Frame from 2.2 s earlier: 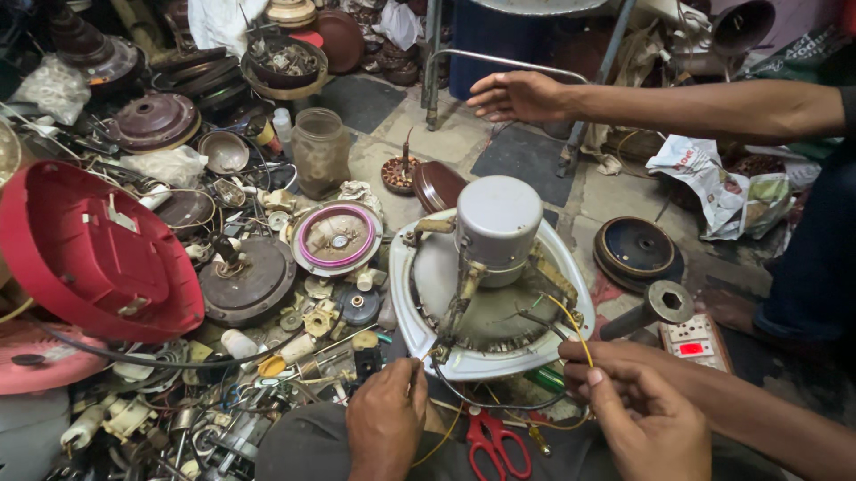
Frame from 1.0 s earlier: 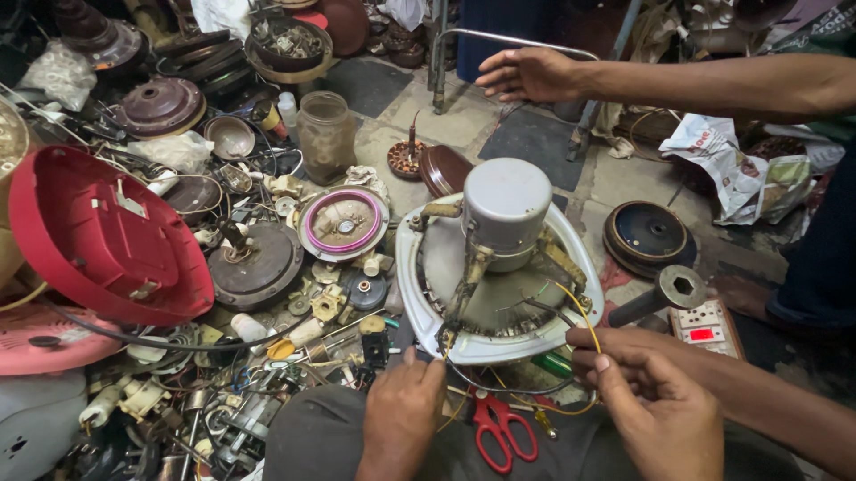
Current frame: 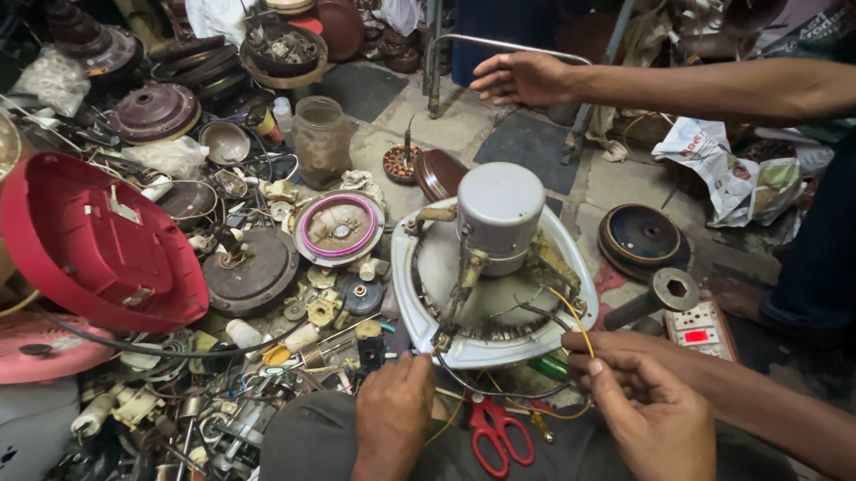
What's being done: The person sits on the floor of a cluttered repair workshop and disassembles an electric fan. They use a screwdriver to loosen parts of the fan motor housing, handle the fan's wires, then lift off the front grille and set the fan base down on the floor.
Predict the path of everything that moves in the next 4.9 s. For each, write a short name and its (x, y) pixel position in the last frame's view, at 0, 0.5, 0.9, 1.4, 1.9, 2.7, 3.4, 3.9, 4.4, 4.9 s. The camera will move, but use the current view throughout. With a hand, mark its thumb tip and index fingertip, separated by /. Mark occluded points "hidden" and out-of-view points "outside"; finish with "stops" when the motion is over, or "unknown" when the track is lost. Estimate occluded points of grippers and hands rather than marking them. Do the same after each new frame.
pair of yellow test wires: (587, 341) (585, 341) (584, 341) (586, 342) (587, 343) (557, 348) (551, 351) (575, 344) (582, 342) (554, 352)
left hand: (426, 373)/(423, 370) (430, 372)/(425, 369) (415, 353)/(407, 348) (426, 363)/(419, 360) (421, 372)/(414, 368) (420, 371)/(413, 366) stops
right hand: (594, 369)/(588, 359) (593, 368)/(588, 359) (592, 368)/(586, 357) (594, 370)/(586, 360) (597, 367)/(591, 356) (573, 382)/(571, 372) (565, 362)/(566, 347) (585, 374)/(585, 365) (588, 365)/(584, 356) (567, 384)/(570, 373)

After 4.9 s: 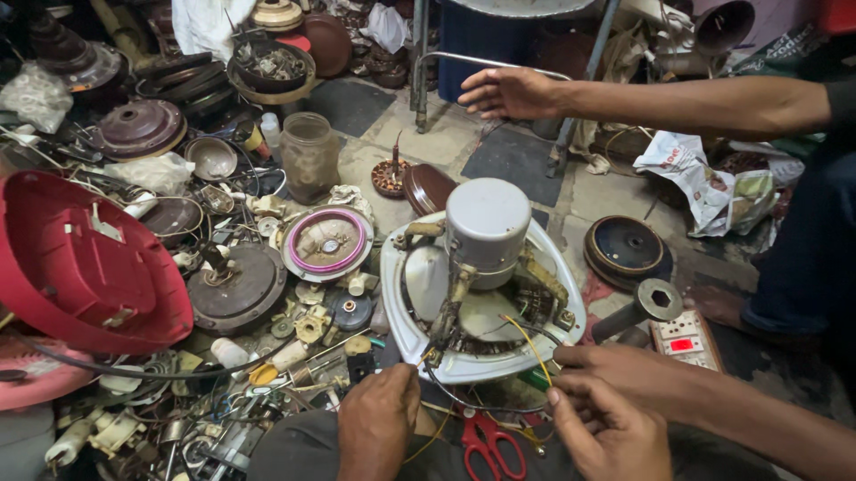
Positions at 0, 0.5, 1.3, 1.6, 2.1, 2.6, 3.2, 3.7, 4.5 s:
left hand: (415, 385)/(408, 380) (451, 372)/(445, 360) stops
right hand: (556, 398)/(559, 387) (556, 398)/(558, 388) (573, 415)/(557, 398) (580, 416)/(557, 391) (547, 401)/(549, 386) (543, 402)/(545, 389) (544, 409)/(542, 396) (546, 399)/(548, 385) (546, 404)/(547, 397)

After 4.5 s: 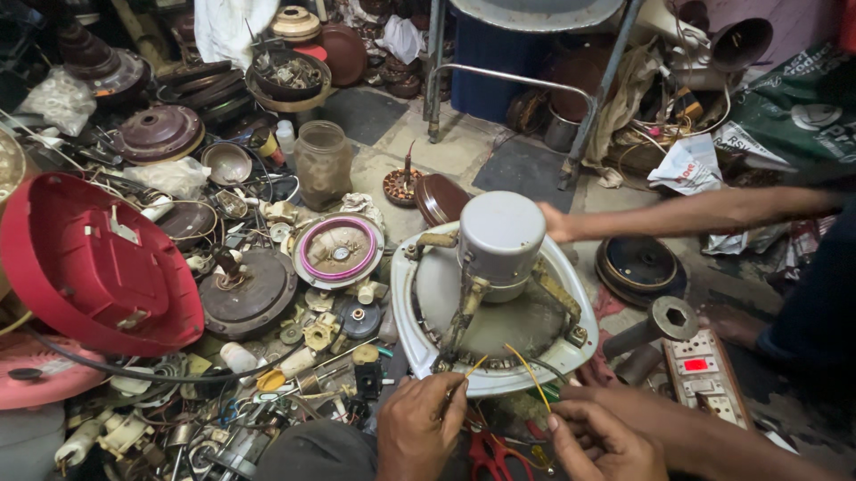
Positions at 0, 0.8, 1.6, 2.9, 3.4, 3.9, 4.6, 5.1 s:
pair of yellow test wires: (540, 390) (425, 406) (301, 393) (301, 400) (302, 388) stops
left hand: (463, 389)/(456, 380) (417, 426)/(428, 426) (276, 356)/(293, 359) (273, 353)/(210, 363) (362, 287)/(335, 267) (414, 292)/(385, 269) (413, 295)/(399, 276) (389, 293)/(375, 276)
right hand: (558, 423)/(559, 416) (598, 390)/(583, 382) (604, 396)/(585, 390) (569, 406)/(546, 408) (548, 356)/(546, 336) (538, 216)/(529, 231) (531, 217)/(514, 228) (481, 211)/(496, 196)

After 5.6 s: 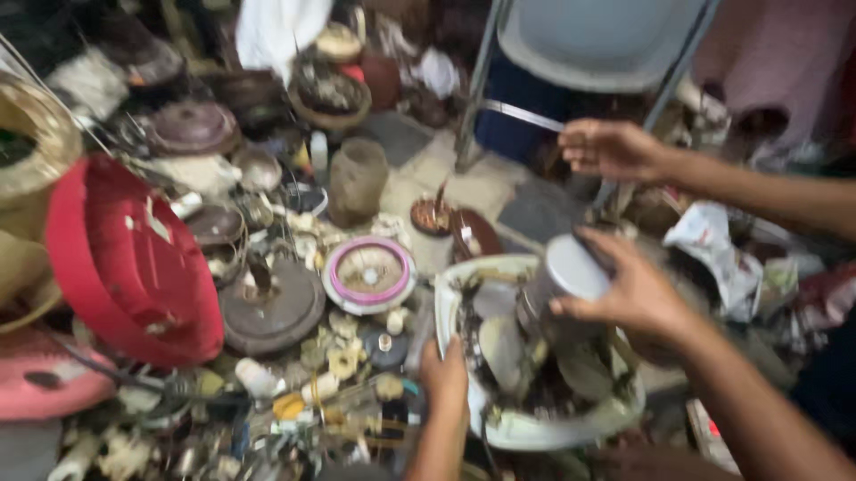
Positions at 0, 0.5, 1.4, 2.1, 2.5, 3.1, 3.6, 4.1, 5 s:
grey metal exhaust fan with motor: (542, 334) (591, 290) (557, 277) (544, 251) (528, 245) (535, 251) (507, 243) (503, 247) (498, 252)
left hand: (457, 339)/(454, 338) (493, 302)/(485, 270) (495, 264)/(475, 225) (460, 237)/(457, 228) (445, 242)/(446, 237) (452, 260)/(439, 242) (417, 256)/(415, 245) (417, 262)/(420, 253) (417, 265)/(420, 255)
right hand: (553, 310)/(577, 225) (687, 387)/(750, 251) (628, 361)/(682, 257) (618, 315)/(657, 225) (594, 336)/(627, 247) (583, 270)/(613, 217) (507, 257)/(515, 197) (502, 246)/(516, 194) (503, 256)/(514, 196)

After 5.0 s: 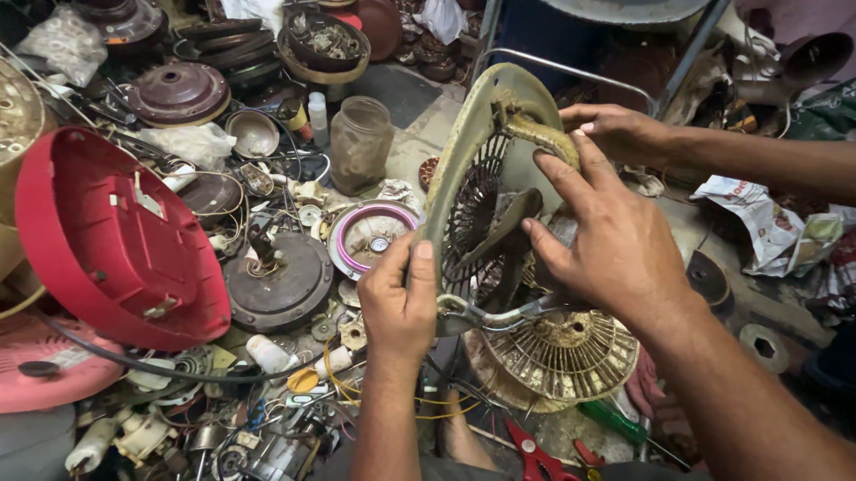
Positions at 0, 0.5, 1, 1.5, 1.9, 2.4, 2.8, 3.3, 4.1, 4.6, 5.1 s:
grey metal exhaust fan with motor: (519, 220) (531, 209) (539, 211) (528, 214) (531, 212) (565, 233) (559, 234) (534, 210) (514, 207) (519, 193) (528, 185)
left hand: (426, 244)/(430, 231) (425, 235)/(424, 217) (428, 234)/(426, 218) (422, 237)/(419, 223) (425, 237)/(426, 223) (484, 251)/(476, 236) (476, 245)/(461, 232) (476, 243)/(424, 220) (397, 307)/(383, 301) (352, 268)/(328, 275) (496, 255)/(493, 226)
right hand: (529, 229)/(542, 156) (602, 268)/(609, 200) (647, 248)/(644, 216) (620, 240)/(619, 196) (617, 216)/(614, 195) (657, 235)/(643, 218) (649, 239)/(639, 220) (632, 226)/(624, 209) (603, 193)/(610, 186) (602, 185)/(608, 177) (605, 180)/(611, 175)

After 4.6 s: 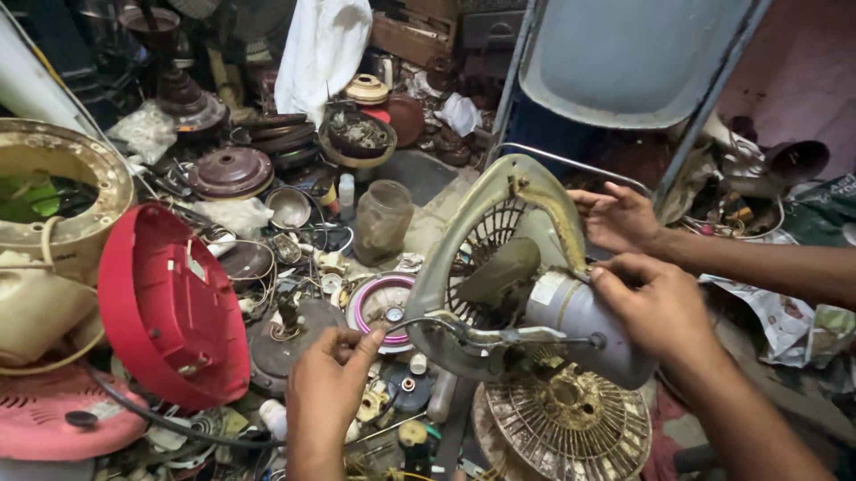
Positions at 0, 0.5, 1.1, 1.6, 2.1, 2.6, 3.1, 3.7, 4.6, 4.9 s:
grey metal exhaust fan with motor: (524, 281) (531, 275) (553, 287) (557, 291) (538, 288) (552, 285) (551, 286) stops
left hand: (379, 338)/(356, 343) (504, 334)/(501, 309) (554, 310)/(537, 260) (535, 315)/(516, 295) (503, 300)/(490, 292) (501, 294)/(498, 280) (498, 302)/(499, 280) (473, 320)/(483, 306) (492, 314)/(489, 306) (497, 311)/(496, 297)
right hand: (594, 277)/(600, 269) (597, 274)/(603, 269) (621, 281)/(622, 275) (634, 289)/(632, 280) (617, 285)/(618, 278) (621, 287)/(624, 277) (625, 294)/(625, 284) stops

